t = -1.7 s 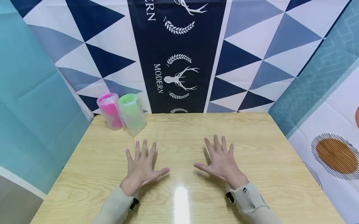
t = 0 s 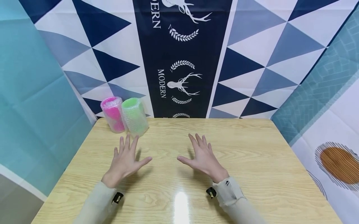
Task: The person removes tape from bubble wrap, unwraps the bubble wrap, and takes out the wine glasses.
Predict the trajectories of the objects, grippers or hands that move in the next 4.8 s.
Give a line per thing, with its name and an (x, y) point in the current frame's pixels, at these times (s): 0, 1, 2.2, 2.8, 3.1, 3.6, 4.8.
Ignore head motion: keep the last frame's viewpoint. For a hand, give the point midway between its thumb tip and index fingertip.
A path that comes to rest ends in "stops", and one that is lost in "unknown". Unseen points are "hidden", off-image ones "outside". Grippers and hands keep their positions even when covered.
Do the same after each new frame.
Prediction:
green plastic wine glass: (134, 116) (134, 116) (134, 116) (134, 116) (136, 114) (138, 116) (144, 122)
clear bubble wrap sheet: (135, 119) (135, 119) (135, 119) (135, 119) (138, 118) (139, 119) (146, 126)
left hand: (150, 146) (141, 129) (138, 116) (138, 113) (138, 112) (137, 112) (143, 115)
right hand: (190, 145) (184, 143) (173, 143) stops

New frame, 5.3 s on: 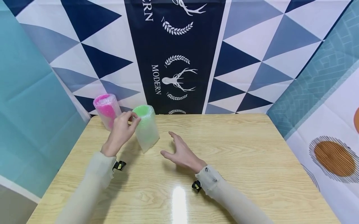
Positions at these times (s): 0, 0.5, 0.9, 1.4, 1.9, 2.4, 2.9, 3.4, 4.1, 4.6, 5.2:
green plastic wine glass: (146, 125) (154, 130) (161, 136) (166, 140) (166, 141) (164, 148) (166, 151) (167, 152) (169, 154) (169, 157) (169, 158)
clear bubble wrap sheet: (147, 130) (154, 135) (159, 141) (163, 145) (165, 146) (165, 153) (167, 156) (169, 159) (172, 161) (173, 165) (173, 167)
left hand: (144, 119) (151, 123) (157, 130) (161, 135) (159, 133) (164, 144) (168, 148) (169, 151) (171, 152) (173, 154) (174, 156)
right hand: (171, 141) (176, 140) (177, 141) (174, 145) (174, 147) (172, 155) (177, 154) (182, 147) (183, 140) (179, 146) (174, 156)

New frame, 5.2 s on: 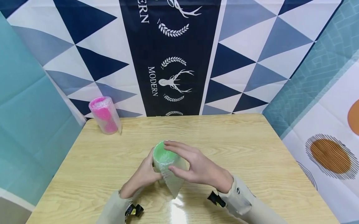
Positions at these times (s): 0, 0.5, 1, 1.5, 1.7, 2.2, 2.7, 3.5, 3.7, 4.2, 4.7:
left hand: (172, 158) (172, 158) (169, 160) (162, 159) (161, 158) (166, 164) (168, 164) stops
right hand: (172, 157) (170, 164) (171, 167) (171, 167) (172, 167) (173, 166) (173, 167) (172, 163) (173, 162) (177, 159) (182, 156)

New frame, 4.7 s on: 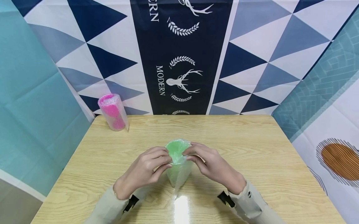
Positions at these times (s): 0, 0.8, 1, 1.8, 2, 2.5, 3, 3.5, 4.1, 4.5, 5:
clear bubble wrap sheet: (181, 166) (185, 167) (186, 166) (185, 167) (184, 167) (183, 166) (186, 164) (191, 160) (193, 159) (192, 156) (191, 155)
left hand: (177, 164) (180, 167) (182, 165) (185, 162) (185, 164) (185, 166) (184, 166) (182, 166) (183, 164) (184, 160) (185, 159)
right hand: (191, 157) (197, 158) (197, 157) (192, 158) (190, 159) (192, 157) (197, 154) (205, 150) (205, 152) (200, 145) (195, 147)

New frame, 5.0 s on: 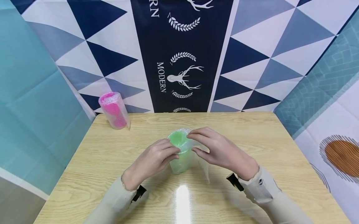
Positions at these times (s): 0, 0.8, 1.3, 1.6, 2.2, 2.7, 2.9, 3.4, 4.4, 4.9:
clear bubble wrap sheet: (192, 151) (194, 151) (197, 150) (198, 150) (195, 147) (194, 148) (193, 148) (194, 149) (198, 152) (199, 146)
right hand: (196, 144) (204, 143) (209, 140) (211, 138) (206, 139) (198, 142) (197, 143) (196, 142) (196, 137) (205, 127)

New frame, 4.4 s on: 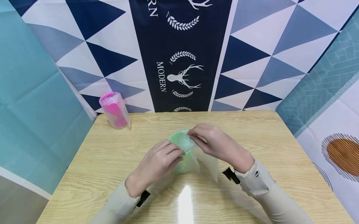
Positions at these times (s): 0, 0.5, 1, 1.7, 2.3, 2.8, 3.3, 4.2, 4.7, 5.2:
clear bubble wrap sheet: (197, 152) (199, 146) (200, 142) (203, 138) (202, 137) (202, 137) (197, 137) (200, 135) stops
left hand: (188, 156) (186, 157) (183, 157) (174, 156) (177, 157) (190, 160) (190, 159) (187, 158) (183, 159) (181, 160)
right hand: (196, 137) (204, 127) (211, 123) (222, 118) (223, 121) (222, 119) (205, 130) (197, 143) (205, 134) (213, 128)

